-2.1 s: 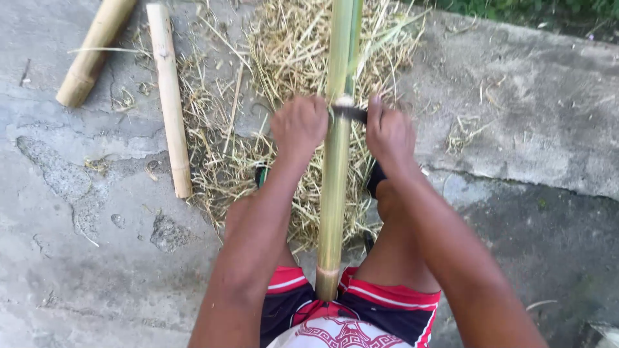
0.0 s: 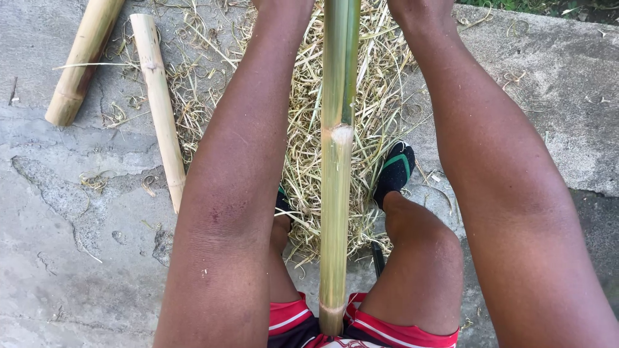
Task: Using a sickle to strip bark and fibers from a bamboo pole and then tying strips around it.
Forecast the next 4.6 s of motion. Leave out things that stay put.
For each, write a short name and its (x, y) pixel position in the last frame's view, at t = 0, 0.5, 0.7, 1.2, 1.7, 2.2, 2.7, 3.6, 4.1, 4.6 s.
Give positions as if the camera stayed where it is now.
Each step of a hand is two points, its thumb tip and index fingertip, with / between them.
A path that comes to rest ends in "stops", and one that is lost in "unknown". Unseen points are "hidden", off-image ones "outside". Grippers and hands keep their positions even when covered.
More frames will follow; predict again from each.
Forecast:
curved metal sickle: hidden hidden hidden (371, 17) (359, 36) (354, 68) (351, 110) (350, 149) (408, 117) (429, 127)

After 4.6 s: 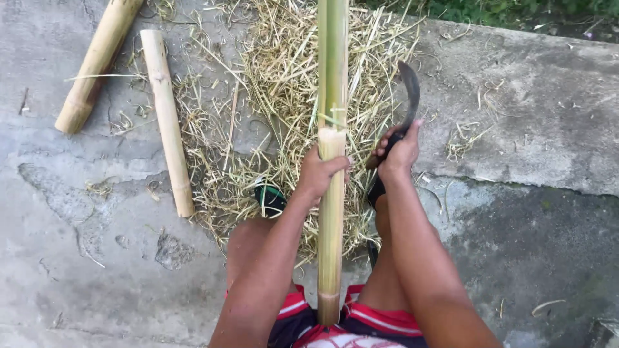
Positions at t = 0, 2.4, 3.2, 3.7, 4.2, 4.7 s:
long green bamboo pole: (332, 153) (348, 142) stops
curved metal sickle: (412, 102) hidden (349, 5) (350, 31) (349, 55) (349, 72)
left hand: (351, 158)/(341, 148) outside outside/(312, 29) (312, 28)/(314, 48) (312, 49)/(314, 67) (313, 65)/(315, 83)

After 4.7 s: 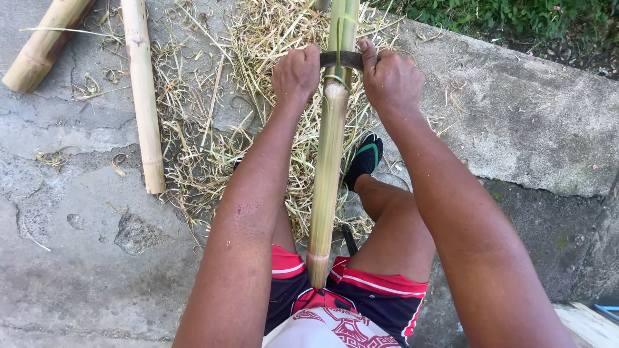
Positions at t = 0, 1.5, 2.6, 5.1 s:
right hand: (362, 44)/(377, 75) (361, 29)/(379, 61) (361, 37)/(380, 65) unknown

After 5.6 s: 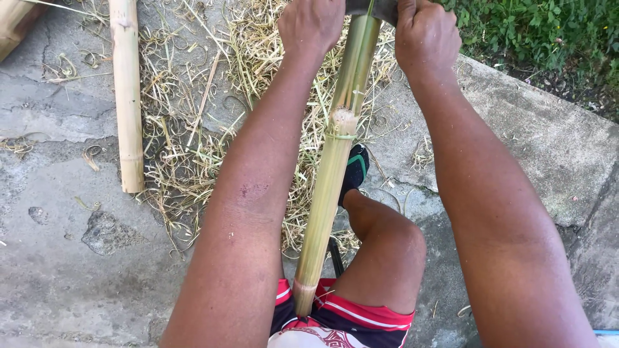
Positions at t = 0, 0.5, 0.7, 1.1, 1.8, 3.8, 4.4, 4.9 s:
curved metal sickle: (378, 7) (375, 36) (374, 48) (371, 64) (362, 95) hidden outside outside
left hand: outside/(328, 17) (331, 16)/(328, 42) (330, 28)/(327, 51) (327, 47)/(324, 69) (322, 79)/(319, 104) unknown
right hand: outside/(413, 18) (398, 20)/(401, 51) (399, 34)/(399, 66) (392, 52)/(396, 83) (381, 85)/(382, 109) unknown

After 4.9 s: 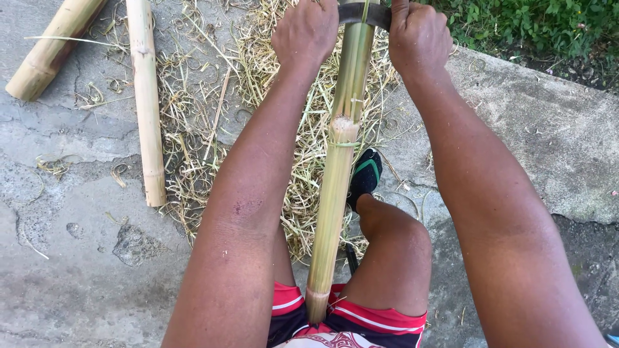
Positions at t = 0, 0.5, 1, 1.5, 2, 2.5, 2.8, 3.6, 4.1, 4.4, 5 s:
long green bamboo pole: (339, 158) (339, 158) (339, 158) (339, 158) (339, 158) (339, 158) (339, 158) (359, 157) (355, 165) stops
curved metal sickle: (371, 14) (365, 53) (362, 73) (358, 111) (360, 111) (356, 167) (407, 151) (426, 148) (382, 162) stops
left hand: outside/(321, 33) (321, 41)/(319, 66) (320, 61)/(318, 83) (316, 99)/(314, 123) (317, 99)/(316, 123) (314, 133)/(311, 145) (295, 122)/(296, 117) (353, 104)/(362, 105) (351, 120)/(359, 127) (351, 119)/(359, 129) (350, 116)/(355, 132)
right hand: outside/(399, 31) (388, 34)/(392, 67) (385, 57)/(385, 86) (380, 98)/(380, 119) (381, 98)/(380, 131) (361, 181)/(374, 186) (412, 189)/(420, 192) (412, 186)/(441, 185) (418, 181)/(430, 180) (419, 180)/(434, 181) (415, 173)/(442, 182)

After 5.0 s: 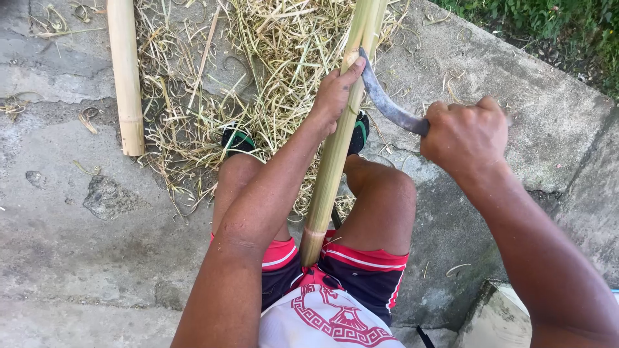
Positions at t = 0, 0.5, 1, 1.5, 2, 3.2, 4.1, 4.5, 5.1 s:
right hand: (423, 126)/(448, 137) (425, 131)/(437, 137) (423, 130)/(436, 137) (431, 122)/(447, 128) (429, 124)/(448, 128) (424, 136)/(435, 138) (416, 131)/(424, 138) (422, 131)/(436, 139) (422, 134)/(432, 140)

